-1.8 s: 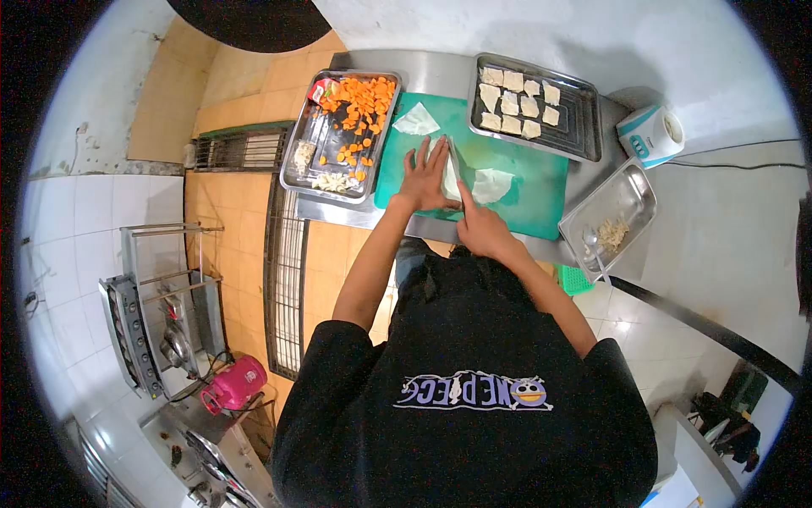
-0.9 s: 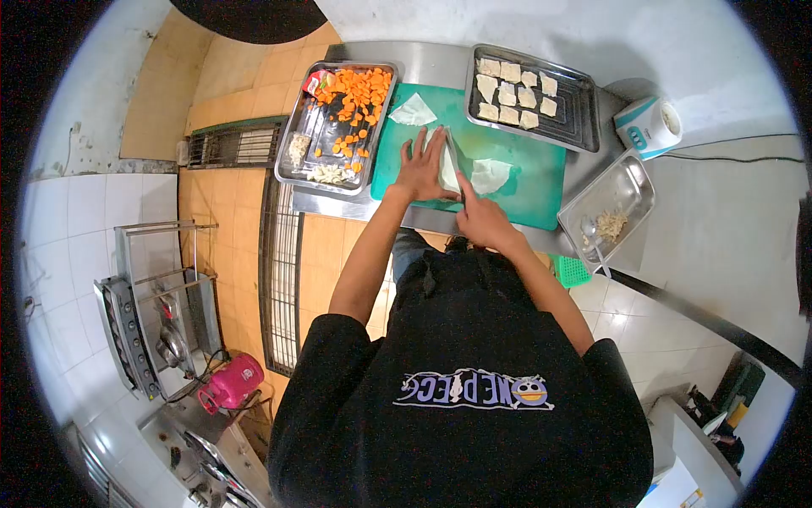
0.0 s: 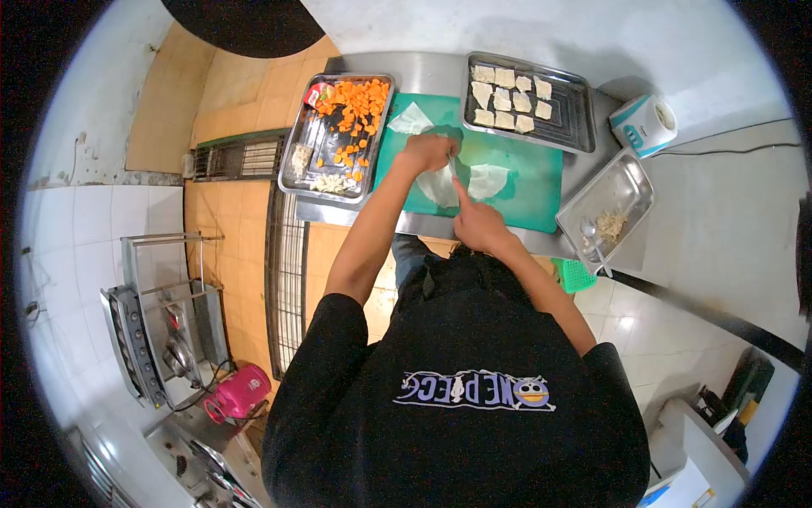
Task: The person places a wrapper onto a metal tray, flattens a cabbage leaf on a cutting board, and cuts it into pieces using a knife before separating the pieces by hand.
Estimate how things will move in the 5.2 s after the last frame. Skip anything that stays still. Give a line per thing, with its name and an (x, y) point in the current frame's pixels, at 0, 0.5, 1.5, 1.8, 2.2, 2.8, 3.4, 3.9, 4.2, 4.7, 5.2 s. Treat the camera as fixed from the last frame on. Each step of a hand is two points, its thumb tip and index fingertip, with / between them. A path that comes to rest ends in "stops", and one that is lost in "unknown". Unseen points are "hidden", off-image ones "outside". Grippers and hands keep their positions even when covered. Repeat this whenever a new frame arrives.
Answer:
black-handled kitchen knife: (455, 178) (456, 183) (459, 190) (459, 193) (455, 190) (455, 194) (456, 196) (457, 197) (458, 200) (458, 203) (458, 207)
left hand: (439, 156)/(450, 154) (435, 166)/(450, 155) (435, 164)/(450, 153) (432, 163)/(450, 153) (436, 164)/(451, 154) (432, 166)/(449, 157) (440, 190)/(454, 181) stops
right hand: (455, 220)/(458, 175) (460, 225)/(462, 182) (465, 231)/(467, 194) (463, 236)/(465, 198) (463, 236)/(465, 196) (464, 241)/(464, 199) (464, 247)/(467, 206) (467, 248)/(468, 208) (468, 252)/(468, 213) (473, 259)/(473, 221) (470, 269)/(473, 229)

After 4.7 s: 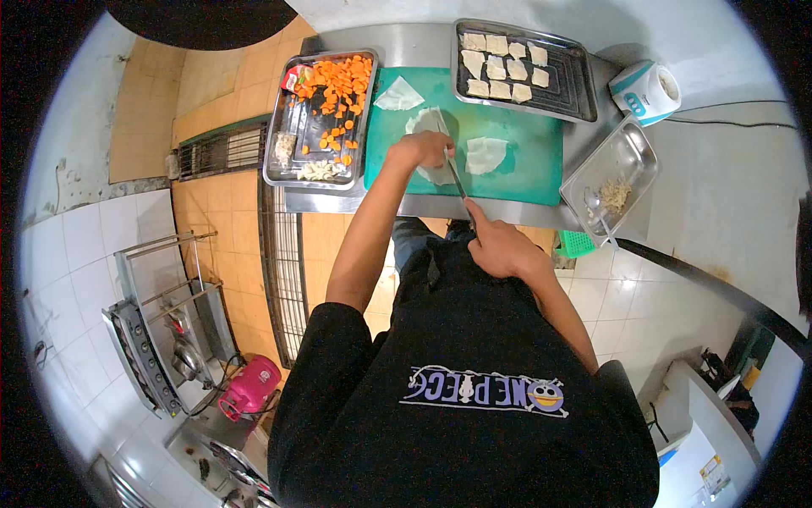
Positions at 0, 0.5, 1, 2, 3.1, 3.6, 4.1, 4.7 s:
black-handled kitchen knife: (458, 183) (458, 187) (458, 192) (492, 181) (460, 172) (463, 174) (466, 179) (462, 167)
left hand: (435, 165)/(449, 154) (434, 167)/(449, 156) (434, 167)/(448, 156) (429, 169)/(448, 158) (446, 189)/(444, 164) (445, 191)/(449, 168) (446, 188)/(447, 178) (442, 177)/(441, 171)
right hand: (477, 242)/(474, 200) (476, 253)/(475, 209) (476, 260)/(477, 215) (498, 224)/(508, 193) (470, 211)/(478, 192) (473, 218)/(481, 197) (475, 225)/(485, 207) (472, 202)/(480, 182)

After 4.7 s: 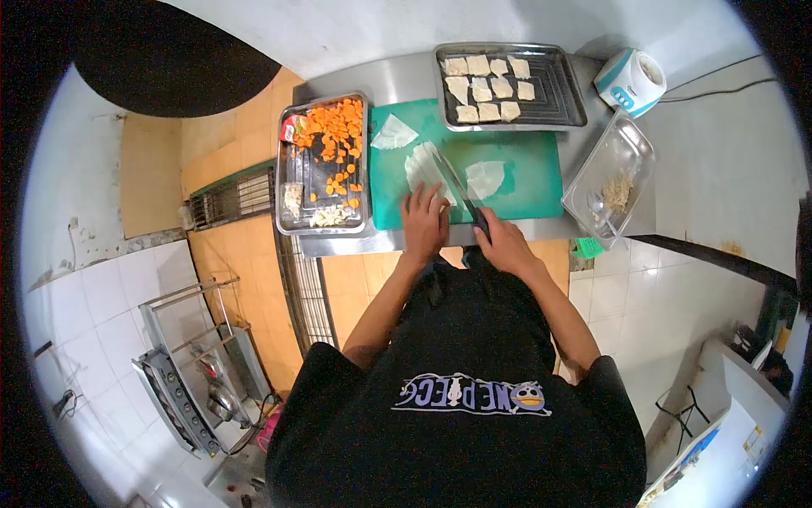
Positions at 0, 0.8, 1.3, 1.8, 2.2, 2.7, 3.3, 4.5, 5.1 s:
black-handled kitchen knife: (463, 196) (457, 173) (455, 177) (454, 174) (450, 167) (448, 168) (447, 167) (490, 164) (487, 192)
large pale cabbage leaf: (428, 177) (428, 177) (428, 177) (428, 177) (428, 177) (428, 177) (428, 177) (428, 189) (426, 195)
left hand: (446, 208)/(444, 202) (453, 213)/(441, 187) (436, 176)/(425, 145) (430, 176)/(423, 146) (431, 177)/(423, 146) (431, 176)/(423, 146) (432, 176)/(423, 146) (425, 169)/(413, 155) (413, 181)/(403, 166)
right hand: (477, 229)/(483, 208) (468, 202)/(473, 184) (466, 204)/(473, 188) (467, 206)/(474, 190) (463, 202)/(470, 186) (461, 199)/(467, 182) (460, 201)/(467, 184) (495, 200)/(499, 183) (498, 223)/(502, 199)

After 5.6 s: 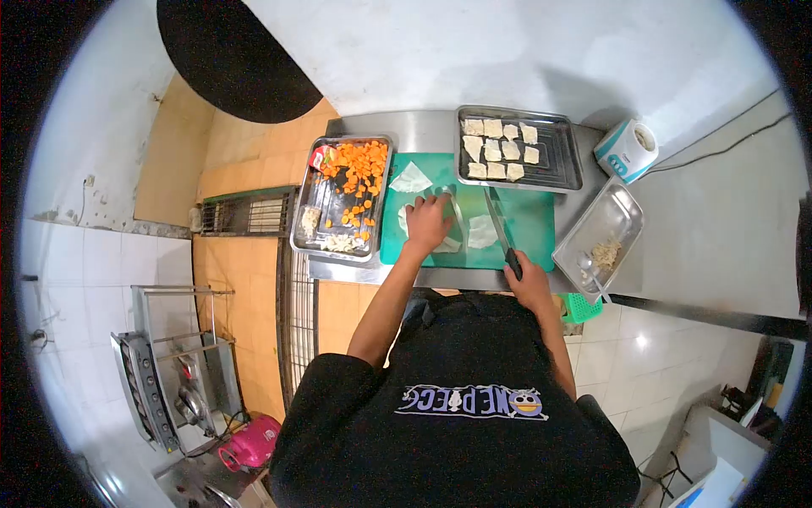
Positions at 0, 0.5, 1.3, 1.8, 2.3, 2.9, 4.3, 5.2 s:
black-handled kitchen knife: (504, 237) (519, 236) (523, 224) stops
narrow pale cabbage strip: (458, 213) (464, 222) (464, 216) (472, 207) (466, 218) (457, 227) (454, 243) (446, 215)
left hand: (447, 219)/(447, 197) (454, 209)/(453, 204) (455, 211)/(459, 210) (465, 205)/(466, 201) (457, 218)/(464, 225) (435, 228)/(438, 234) (465, 249)/(465, 237) (446, 215)/(450, 209)
right hand: (505, 269)/(514, 250) (520, 269)/(530, 252) (524, 265)/(533, 243) (487, 219)/(486, 214) (478, 221)/(481, 223) (481, 226)/(478, 235) (463, 239)/(465, 237) (488, 230)/(483, 221)

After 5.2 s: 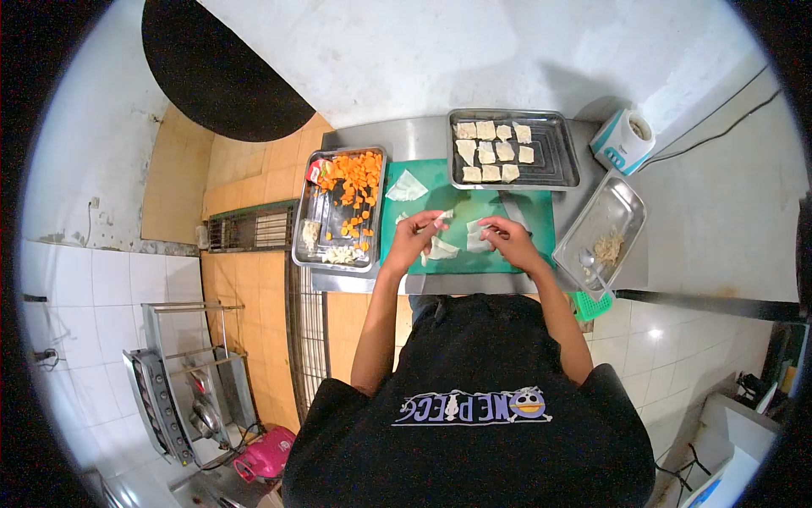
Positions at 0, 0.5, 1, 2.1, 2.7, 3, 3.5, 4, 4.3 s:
black-handled kitchen knife: (518, 220) (520, 225) (519, 226) (471, 233) (465, 230) (467, 232) (471, 229) (463, 235) (461, 236)
left hand: (440, 221)/(444, 215) (438, 225)/(434, 215) (440, 219)/(439, 214) (444, 213)/(429, 221) stops
right hand: (483, 234)/(478, 225) (523, 260)/(524, 240) (525, 264)/(523, 235) (498, 264)/(480, 237) (490, 267)/(474, 233) (498, 266)/(484, 238) (498, 256)/(482, 229) (490, 261)/(475, 237) (490, 260)/(475, 236)

